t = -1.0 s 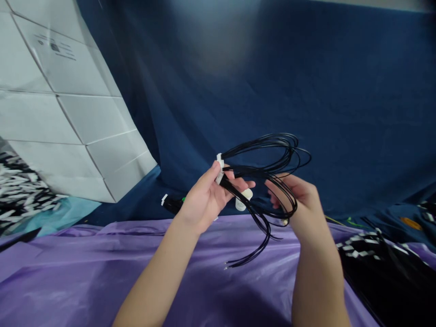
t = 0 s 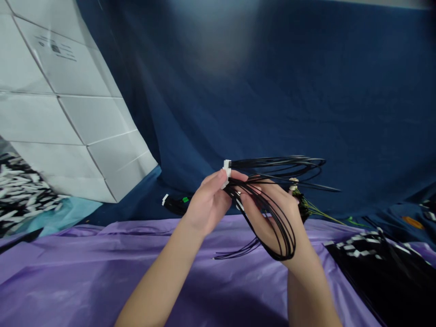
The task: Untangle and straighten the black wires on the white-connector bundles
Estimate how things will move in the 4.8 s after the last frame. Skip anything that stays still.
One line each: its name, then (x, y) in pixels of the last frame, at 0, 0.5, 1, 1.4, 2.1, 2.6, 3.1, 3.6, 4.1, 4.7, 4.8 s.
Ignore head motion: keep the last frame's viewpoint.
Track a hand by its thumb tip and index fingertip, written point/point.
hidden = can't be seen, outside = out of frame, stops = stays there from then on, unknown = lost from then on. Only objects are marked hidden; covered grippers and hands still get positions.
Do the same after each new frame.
black wire bundle with white connectors: (264, 188) (255, 179) (263, 185) (264, 191) (267, 196) (266, 197) (266, 197) (267, 199) (265, 198) (263, 201) (263, 202)
left hand: (231, 167)/(243, 182) (225, 160)/(237, 173) (236, 168)/(245, 177) (242, 172)/(252, 184) (249, 177)/(259, 190) (248, 176)/(259, 190) (246, 176)/(257, 190) (245, 176)/(254, 192) (248, 178)/(258, 193) (254, 182)/(257, 196) (253, 182)/(258, 196)
right hand: (247, 195)/(239, 194) (293, 186)/(292, 187) (356, 170)/(334, 170) (355, 190)/(361, 180) (294, 190)/(297, 198) (290, 191)/(292, 193) (296, 193)/(292, 192) (297, 199)/(292, 194) (291, 195)/(290, 197) (278, 198)/(269, 199) (276, 197)/(269, 198)

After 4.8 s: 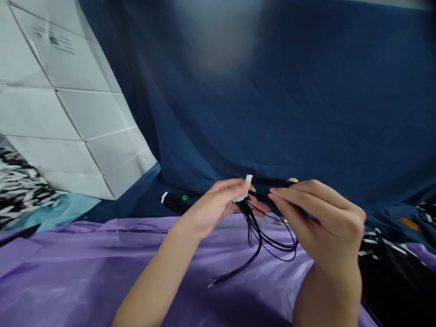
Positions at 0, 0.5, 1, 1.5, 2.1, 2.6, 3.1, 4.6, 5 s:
black wire bundle with white connectors: (265, 201) (262, 188) (264, 191) (256, 175) (258, 179) (261, 184) (262, 185) (262, 197) (265, 197)
left hand: (256, 181)/(260, 195) (237, 169)/(244, 181) (242, 171)/(248, 185) (223, 160)/(232, 171) (227, 162)/(236, 173) (233, 165)/(239, 176) (234, 165)/(242, 180) (248, 176)/(255, 191) (246, 174)/(252, 191)
right hand: (278, 196)/(271, 197) (280, 206)/(282, 209) (284, 181)/(294, 173) (261, 194)/(267, 195) (254, 198)/(256, 206) (335, 176)/(320, 188) (390, 174)/(374, 173) (292, 194)/(286, 195) (294, 191)/(286, 197)

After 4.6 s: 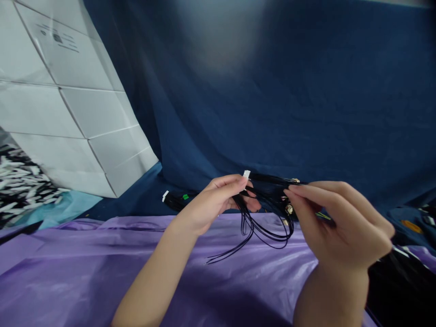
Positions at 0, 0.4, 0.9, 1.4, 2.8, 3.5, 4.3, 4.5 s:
black wire bundle with white connectors: (264, 197) (267, 197) (264, 203) (264, 202) (271, 186) (265, 177) (264, 182) (268, 190)
left hand: (251, 175)/(257, 191) (249, 173)/(254, 191) (254, 180)/(257, 199) (253, 179)/(256, 195) (231, 165)/(236, 182) (227, 159)/(235, 176) (237, 165)/(244, 182) (245, 170)/(248, 185)
right hand: (294, 195)/(289, 195) (297, 192)/(289, 197) (274, 191)/(272, 196) (271, 190)/(271, 193) (252, 201)/(243, 195) (262, 193)/(257, 194) (381, 191)/(363, 185) (346, 187)/(360, 181)

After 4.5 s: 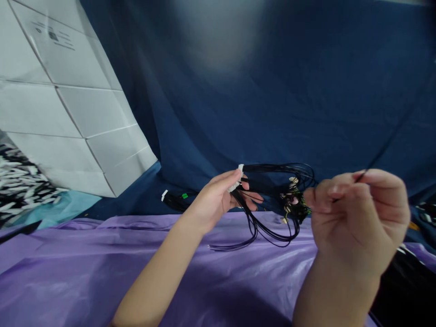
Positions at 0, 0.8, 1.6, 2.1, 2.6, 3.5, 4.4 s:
black wire bundle with white connectors: (266, 189) (264, 190) (265, 192) (263, 191) (260, 198) (259, 177) (261, 179)
left hand: (243, 169)/(247, 184) (240, 168)/(243, 185) (242, 169)/(245, 185) (243, 169)/(245, 184) (252, 178)/(253, 195) (226, 158)/(232, 175) (229, 162)/(237, 172)
right hand: (343, 185)/(357, 179) (300, 200)/(305, 199) (297, 198)/(300, 199) (291, 196)/(292, 196) (274, 193)/(265, 193) (290, 180)/(291, 181) (250, 194)/(248, 199)

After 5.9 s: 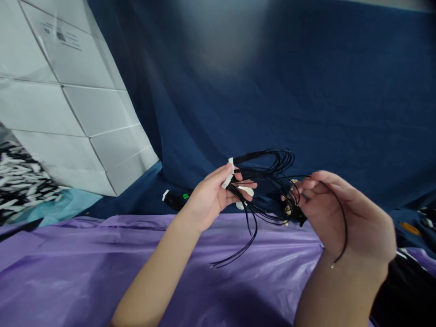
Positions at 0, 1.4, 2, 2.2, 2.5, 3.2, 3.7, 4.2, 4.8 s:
black wire bundle with white connectors: (259, 177) (264, 187) (264, 189) (264, 188) (264, 186) (267, 191) (267, 196) (266, 196) (262, 192)
left hand: (232, 163)/(239, 178) (243, 168)/(244, 184) (247, 170)/(247, 184) (242, 168)/(243, 182) (239, 165)/(243, 180) (250, 172)/(251, 188) (253, 176)/(254, 191) (253, 177)/(254, 192) (248, 172)/(248, 185)
right hand: (327, 181)/(316, 177) (280, 192)/(281, 203) (280, 194)/(281, 201) (320, 183)/(318, 184) outside (294, 203)/(294, 204) (289, 203)/(288, 204) (291, 199)/(288, 202) (286, 189)/(276, 192)

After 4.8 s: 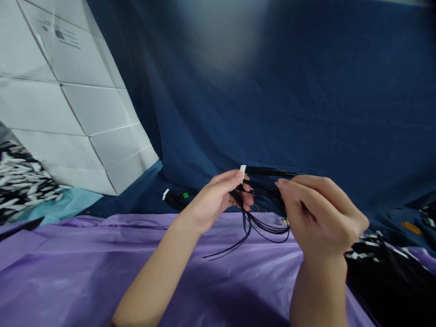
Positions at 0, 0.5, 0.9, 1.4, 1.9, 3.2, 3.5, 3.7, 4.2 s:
black wire bundle with white connectors: (263, 191) (259, 191) (258, 194) (259, 186) (259, 183) (268, 175) (274, 181) (276, 183) (276, 184)
left hand: (249, 171)/(248, 183) (249, 170)/(248, 185) (251, 174)/(251, 192) (240, 167)/(241, 181) (237, 164)/(238, 179) (228, 156)/(234, 177) (234, 161)/(238, 179) (239, 163)/(243, 181) (243, 165)/(249, 180)
right hand: (287, 187)/(277, 191) (272, 187)/(268, 190) (270, 186)/(265, 191) (277, 189)/(283, 177) (284, 185)/(277, 186) (248, 191)/(241, 193) (244, 194)/(240, 196) (246, 195)/(244, 201) (247, 190)/(247, 201)

